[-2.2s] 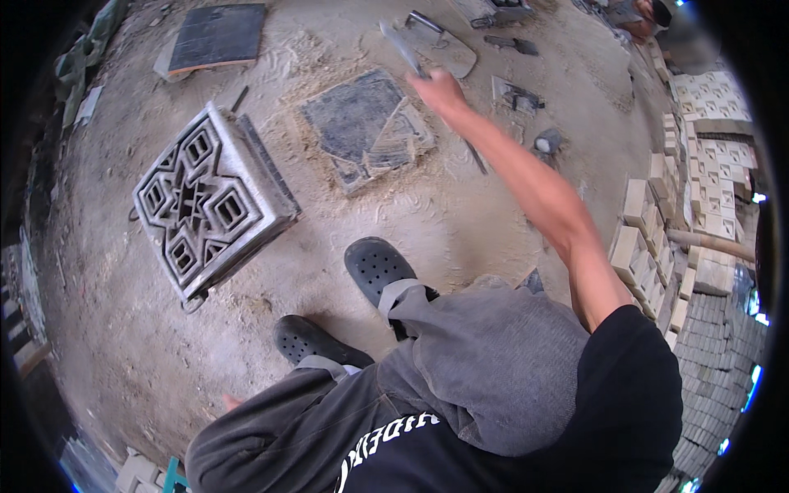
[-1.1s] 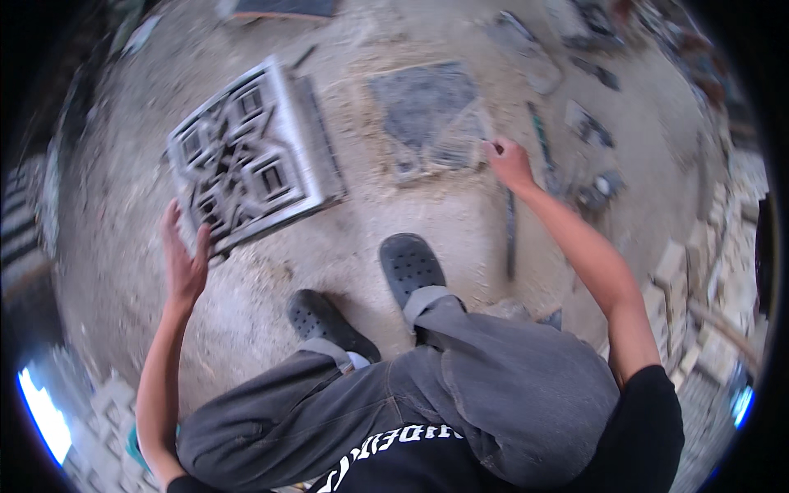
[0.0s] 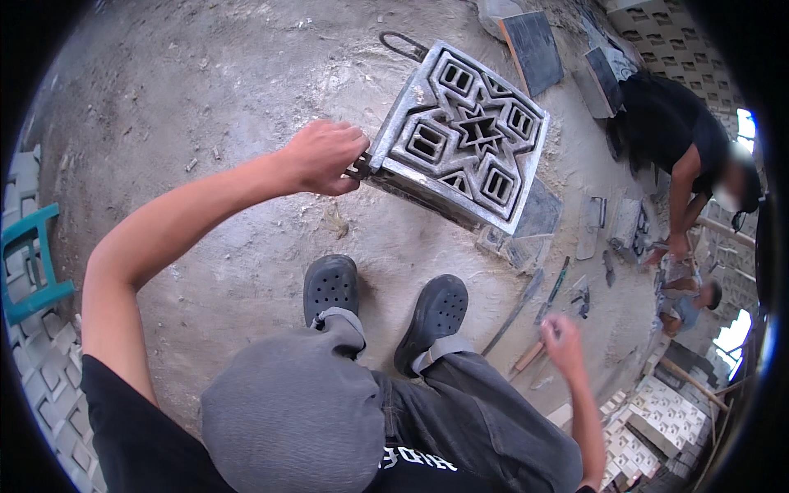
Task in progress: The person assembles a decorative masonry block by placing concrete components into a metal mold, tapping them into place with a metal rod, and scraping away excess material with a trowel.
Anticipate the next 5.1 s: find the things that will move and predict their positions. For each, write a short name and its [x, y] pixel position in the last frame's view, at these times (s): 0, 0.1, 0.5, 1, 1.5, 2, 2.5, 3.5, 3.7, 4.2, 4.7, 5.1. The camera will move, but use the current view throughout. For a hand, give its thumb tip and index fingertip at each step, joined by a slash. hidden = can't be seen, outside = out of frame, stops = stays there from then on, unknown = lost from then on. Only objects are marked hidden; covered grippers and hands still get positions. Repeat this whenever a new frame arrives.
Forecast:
left hand: [354, 179]/[352, 153] [355, 184]/[346, 159] [361, 202]/[345, 189] [348, 191]/[340, 181] [345, 179]/[351, 154] [338, 159]/[341, 150] [335, 164]/[344, 158] [383, 65]/[406, 45] [387, 61]/[381, 52] [383, 66]/[370, 60] [376, 50]/[384, 44] [385, 30]/[377, 39]
right hand: [546, 325]/[547, 321] [529, 358]/[531, 357] [503, 399]/[506, 392] [506, 376]/[510, 362] [508, 389]/[514, 362] [548, 431]/[573, 387] [516, 393]/[532, 357] [465, 330]/[465, 315] [453, 321]/[453, 308] [431, 328]/[433, 318] [429, 332]/[431, 324] [428, 333]/[429, 326]

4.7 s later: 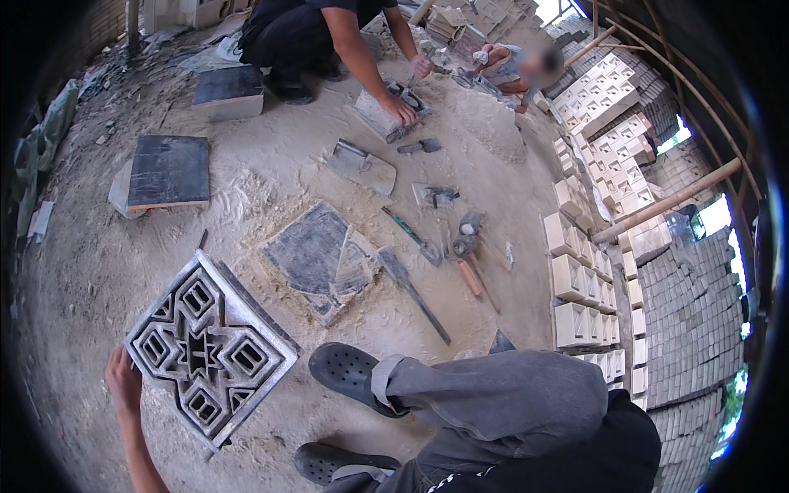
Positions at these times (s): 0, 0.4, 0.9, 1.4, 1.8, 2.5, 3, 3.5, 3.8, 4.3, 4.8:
hooked metal rod: [202, 240] [202, 240] [202, 240] [202, 240] [202, 240] [202, 240] [186, 270] [195, 214] [208, 198] [169, 306] [143, 296]
left hand: [134, 355]/[130, 345] [119, 341]/[126, 343] [191, 439]/[214, 445] [205, 440]/[219, 440] [236, 446]/[213, 428] [239, 454]/[226, 445] [237, 458]/[222, 442] [213, 467]/[181, 451] [166, 383]/[141, 360] [225, 354]/[160, 324] [224, 354]/[159, 324]
right hand: [393, 399]/[388, 392] [394, 398]/[390, 392] [401, 391]/[399, 386] [393, 382]/[393, 380] [419, 331]/[420, 327] [235, 236]/[230, 233] [209, 247]/[202, 237] [226, 174]/[233, 179] [249, 87]/[248, 109] [160, 85]/[177, 166] [95, 141]/[106, 194]

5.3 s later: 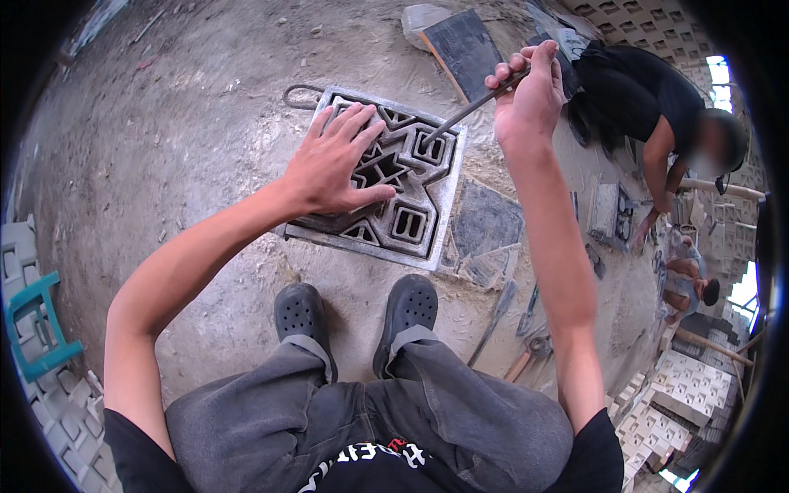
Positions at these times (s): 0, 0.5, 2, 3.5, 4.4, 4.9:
hooked metal rod: [475, 106] [468, 89] [611, 97] [577, 242] [563, 186] [473, 78]
square two-slot mold insert: [429, 147] [432, 148] [516, 136] [544, 239] stops
left hand: [388, 187]/[380, 118] [441, 136]/[431, 134] [545, 155]/[526, 130] [337, 147]/[338, 120] [354, 159]/[351, 124] [385, 140]/[375, 87]
right hand: [554, 43]/[526, 52] [510, 30]/[458, 63] [704, 141]/[669, 129] [552, 234]/[561, 248] [597, 140]/[568, 170] [524, 37]/[507, 82]

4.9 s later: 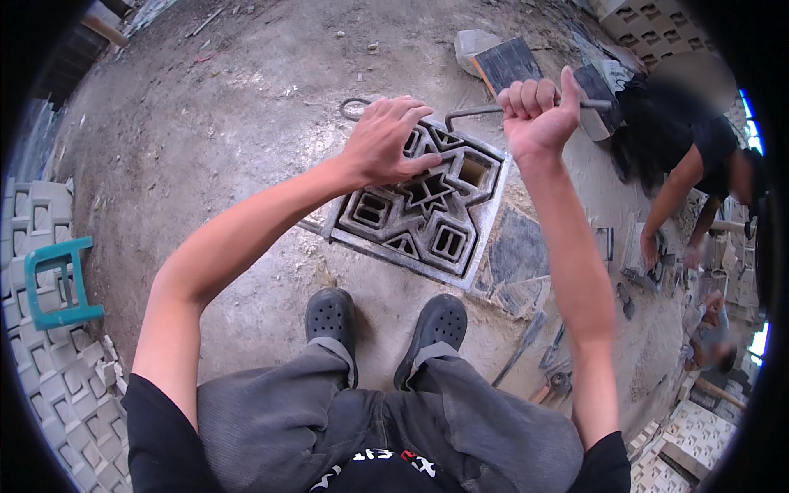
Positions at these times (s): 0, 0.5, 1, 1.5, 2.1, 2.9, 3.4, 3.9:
hooked metal rod: [518, 107] [505, 136] [503, 142] [504, 124] [473, 97] [597, 72] [665, 179] [587, 197]
triangular mold insert: [444, 138] [444, 138] [444, 138] [448, 139] [442, 136] [500, 102] [533, 124] [561, 147]
left hand: [435, 160]/[429, 108] [446, 159]/[448, 118] [446, 156]/[449, 123] [452, 156]/[451, 127] [452, 138]/[449, 126] [521, 77]/[499, 66] [566, 111]/[534, 94] [557, 106]/[536, 84]
right hand: [568, 70]/[551, 114] [560, 119]/[543, 150] [553, 128]/[547, 156] [565, 80]/[547, 123] [485, 22]/[499, 78] [705, 105]/[687, 136] [741, 157]/[715, 192] [554, 167]/[563, 158]

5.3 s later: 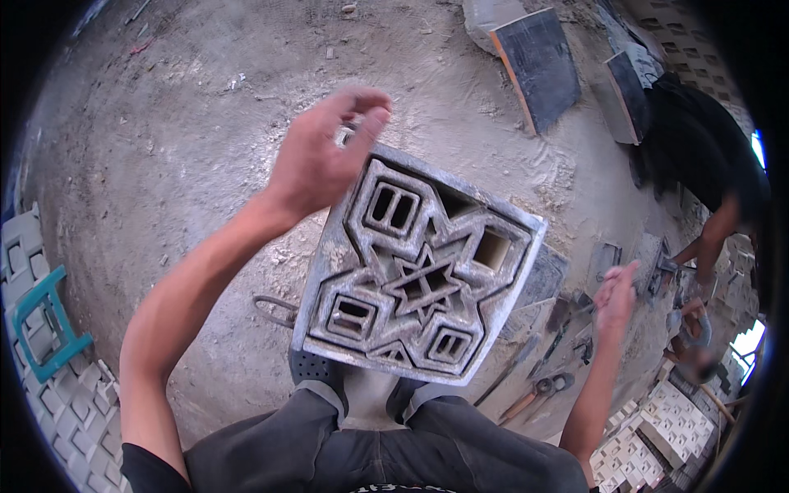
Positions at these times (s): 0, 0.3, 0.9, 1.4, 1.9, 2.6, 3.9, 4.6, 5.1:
hooked metal rod: hidden [637, 278] [522, 188] [496, 334] [413, 311] [491, 224] [508, 230] [486, 272] hidden
square two-slot mold insert: [392, 207] [392, 207] [392, 207] [392, 207] [392, 207] [392, 207] [392, 207] [392, 232] [447, 232]
left hand: [383, 118]/[387, 104] [297, 100]/[278, 103] [379, 219]/[392, 158] [393, 229]/[403, 174] [412, 198]/[406, 178] [432, 246]/[422, 148] [418, 241]/[414, 147] [424, 236]/[419, 148] [447, 234]/[447, 137]
right hand: [638, 263]/[611, 280] [736, 284]/[701, 318] [633, 168]/[601, 208] [578, 337]/[507, 344] [358, 381]/[371, 279] [591, 63]/[532, 199] [645, 195]/[577, 246] [678, 185]/[574, 267] unknown

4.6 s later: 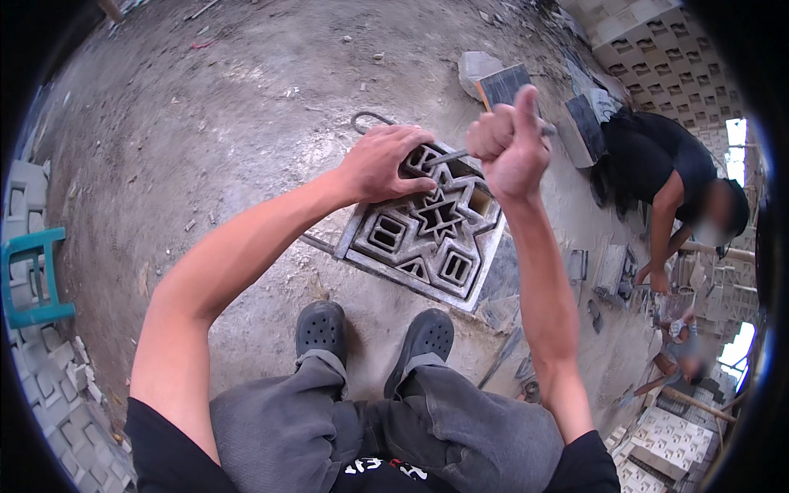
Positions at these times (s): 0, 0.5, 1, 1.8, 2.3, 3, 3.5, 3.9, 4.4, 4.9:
hooked metal rod: [475, 149] [538, 111] [673, 165] [553, 175] [560, 272] [574, 238] [511, 223] [439, 201] [458, 212] [498, 189]
square two-slot mold insert: [422, 160] [455, 118] [593, 152] [516, 116] [549, 231] [585, 289] stops
left hand: [432, 190]/[430, 136] [452, 155]/[451, 114] [601, 176]/[590, 138] [540, 117]/[528, 96] [454, 114]/[446, 85] [406, 248]/[417, 158] [427, 257]/[447, 176] [438, 254]/[445, 185] [441, 228]/[453, 197] [453, 222]/[454, 210]
right hand: [535, 90]/[516, 149] [657, 4]/[633, 89] unknown

